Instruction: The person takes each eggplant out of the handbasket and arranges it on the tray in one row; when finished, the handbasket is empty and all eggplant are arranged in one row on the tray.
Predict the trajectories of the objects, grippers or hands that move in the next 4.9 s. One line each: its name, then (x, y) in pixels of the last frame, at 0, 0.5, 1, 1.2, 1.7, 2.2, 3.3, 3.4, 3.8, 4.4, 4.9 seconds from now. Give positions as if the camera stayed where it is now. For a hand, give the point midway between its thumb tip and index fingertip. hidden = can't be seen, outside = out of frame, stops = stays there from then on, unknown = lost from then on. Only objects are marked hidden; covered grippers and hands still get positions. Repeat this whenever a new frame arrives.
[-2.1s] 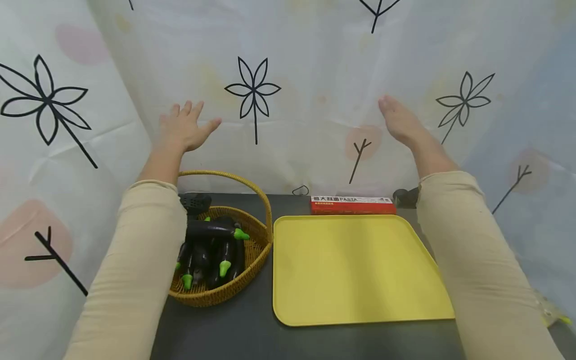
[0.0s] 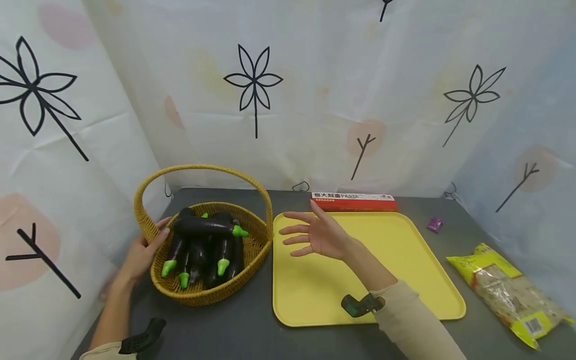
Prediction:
dark purple eggplant with green stem: (209, 227) (209, 227) (209, 227) (209, 227) (208, 228) (209, 230) (216, 229) (218, 229) (225, 239) (259, 263) (294, 269)
right hand: (294, 211) (236, 220) (214, 203) (211, 196) (207, 212) (203, 225) (212, 222) (215, 222) (227, 231) (260, 255) (295, 261)

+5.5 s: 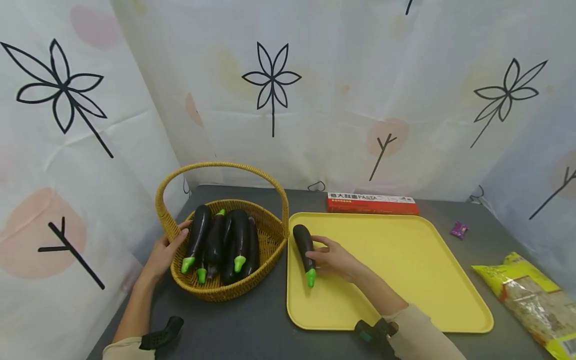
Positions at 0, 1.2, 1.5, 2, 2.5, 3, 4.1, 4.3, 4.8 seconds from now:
right hand: (307, 247) (304, 244) (310, 241) (306, 243) (276, 239) (250, 228) (240, 223) (236, 226) (234, 225)

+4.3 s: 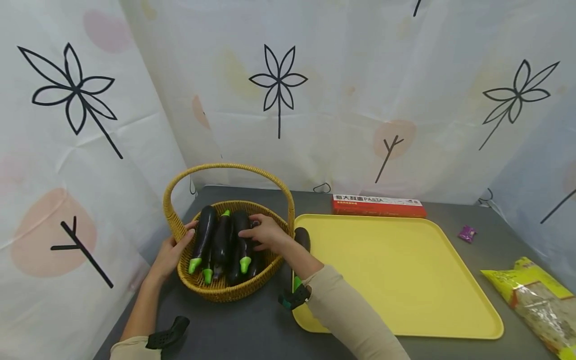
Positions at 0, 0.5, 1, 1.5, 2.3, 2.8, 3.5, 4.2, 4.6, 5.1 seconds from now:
dark purple eggplant with green stem: (245, 239) (242, 239) (246, 233) (251, 237) (298, 274) (333, 258) (319, 251) stops
right hand: (241, 226) (240, 226) (243, 219) (250, 221) (295, 258) (331, 245) (319, 239) (327, 234) (337, 222) (329, 218)

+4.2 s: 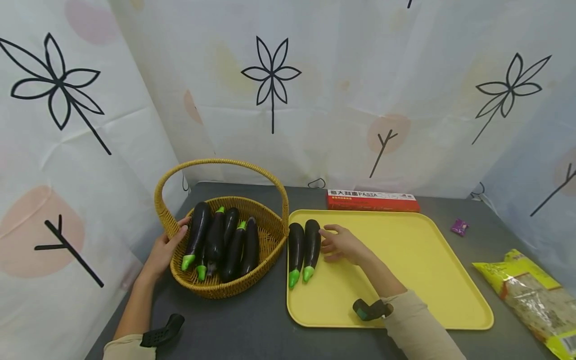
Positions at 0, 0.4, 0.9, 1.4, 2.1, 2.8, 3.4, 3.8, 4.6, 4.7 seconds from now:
dark purple eggplant with green stem: (215, 236) (215, 236) (215, 236) (215, 236) (215, 236) (215, 236) (213, 237) (214, 235) (243, 246) (251, 250)
right hand: (321, 230) (331, 218) (324, 214) (291, 224) (241, 231) (218, 231) (208, 233) (210, 235) (247, 244) (255, 247)

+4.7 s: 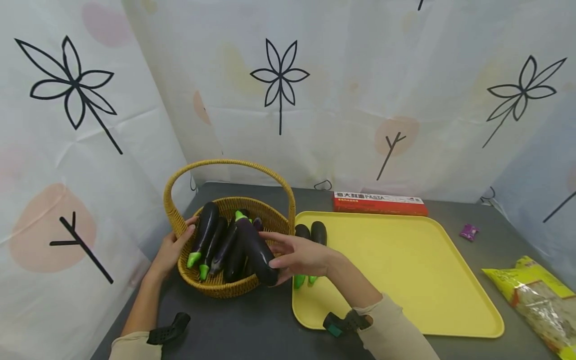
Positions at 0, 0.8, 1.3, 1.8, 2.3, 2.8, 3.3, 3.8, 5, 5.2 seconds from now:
dark purple eggplant with green stem: (257, 250) (342, 244) (338, 246) (337, 248) (337, 251) (337, 252) stops
right hand: (261, 248) (346, 244) (342, 247) (335, 246) (338, 247) (338, 249) (337, 250) (342, 246) (298, 231) (277, 231)

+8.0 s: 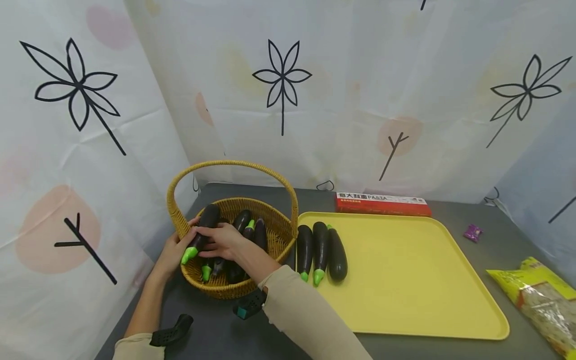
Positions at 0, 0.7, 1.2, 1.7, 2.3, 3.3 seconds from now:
dark purple eggplant with green stem: (203, 231) (230, 222) (244, 232) (269, 246) (307, 262) (358, 249)
right hand: (196, 227) (232, 217) (247, 225) (272, 238) (309, 255) (360, 244)

